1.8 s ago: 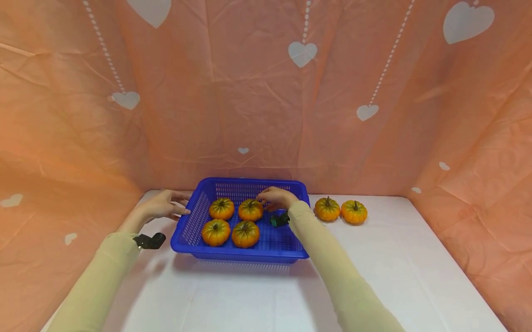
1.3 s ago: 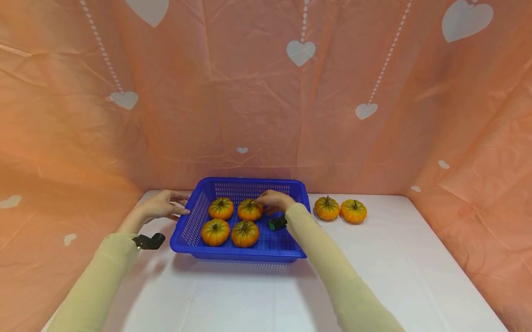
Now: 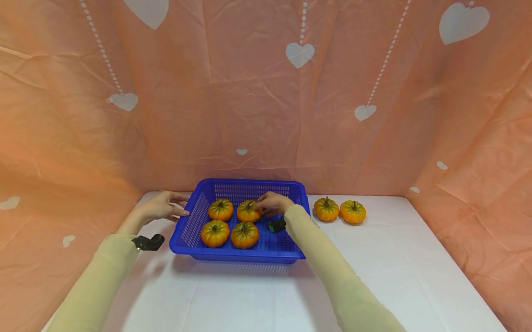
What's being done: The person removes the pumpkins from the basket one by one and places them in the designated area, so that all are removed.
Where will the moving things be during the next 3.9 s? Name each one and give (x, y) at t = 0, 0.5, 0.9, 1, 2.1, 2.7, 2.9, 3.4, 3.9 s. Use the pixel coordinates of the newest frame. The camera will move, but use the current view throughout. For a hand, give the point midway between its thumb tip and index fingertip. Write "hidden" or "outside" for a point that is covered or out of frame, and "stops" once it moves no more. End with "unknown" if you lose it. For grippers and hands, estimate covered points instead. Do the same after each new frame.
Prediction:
small orange pumpkin: (249, 211) (249, 212) (250, 212) (251, 211) (265, 183) (289, 170) (298, 168) (325, 173) (348, 181)
right hand: (251, 206) (251, 207) (252, 205) (252, 204) (267, 177) (294, 164) (303, 162) (331, 168) (354, 176)

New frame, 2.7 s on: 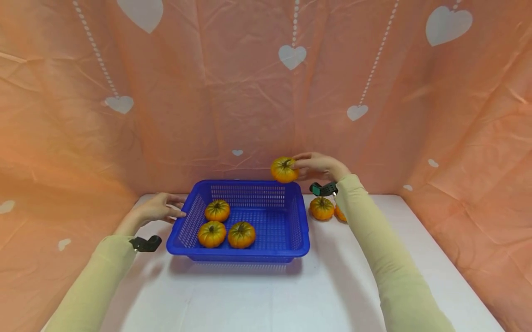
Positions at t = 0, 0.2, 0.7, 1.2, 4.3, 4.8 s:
small orange pumpkin: (284, 170) (293, 167) (320, 172) (342, 180) hidden hidden
right hand: (289, 164) (298, 161) (325, 167) (348, 175) unknown

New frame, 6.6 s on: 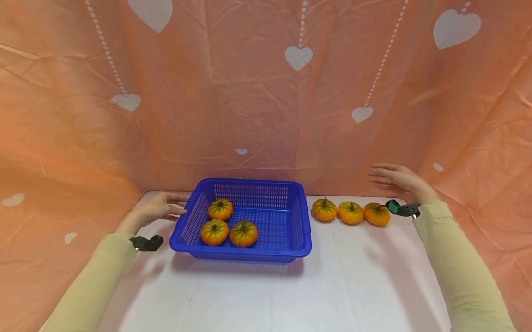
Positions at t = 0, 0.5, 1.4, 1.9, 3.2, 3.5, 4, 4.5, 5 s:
right hand: (371, 168) (339, 156) (281, 168) (263, 186) (244, 215) (243, 218) (242, 222) (240, 227) (240, 230)

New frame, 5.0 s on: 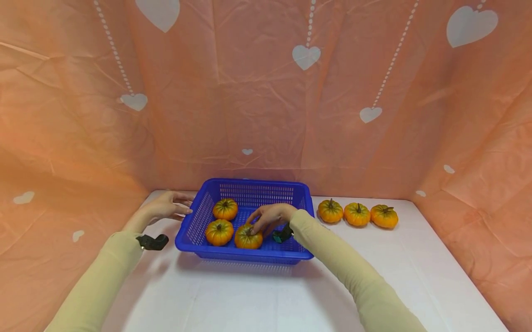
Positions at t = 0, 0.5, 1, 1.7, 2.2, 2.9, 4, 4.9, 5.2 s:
small orange pumpkin: (249, 237) (250, 233) (259, 210) (292, 187) (313, 184) (334, 208) (343, 233) (338, 238) (337, 239)
right hand: (246, 230) (247, 224) (257, 201) (293, 178) (314, 176) (337, 199) (345, 225) (340, 230) (339, 231)

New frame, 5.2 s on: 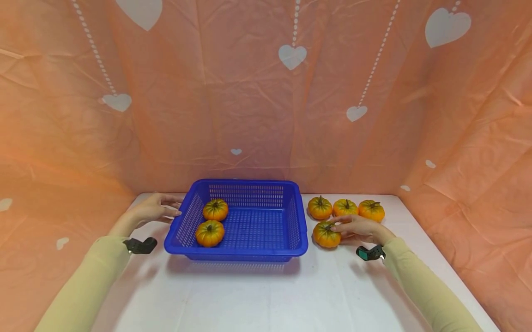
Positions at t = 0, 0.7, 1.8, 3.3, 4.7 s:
right hand: (329, 227) (329, 227) (335, 196) (242, 194) (217, 222)

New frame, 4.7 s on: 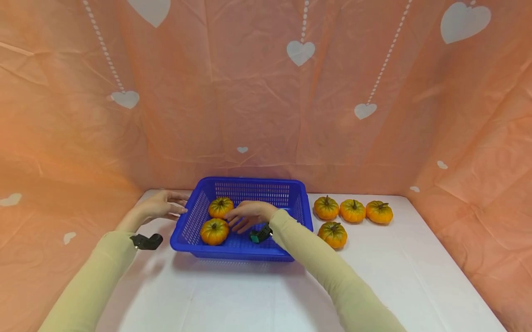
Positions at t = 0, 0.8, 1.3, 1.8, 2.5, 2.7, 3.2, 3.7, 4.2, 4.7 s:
small orange pumpkin: (214, 231) (211, 234) (210, 235) (209, 236) (209, 238) (209, 238) (212, 236) (221, 228) (241, 209) (262, 193)
right hand: (222, 220) (217, 227) (216, 228) (213, 232) (210, 230) (209, 230) (212, 228) (223, 218) (242, 200) (264, 184)

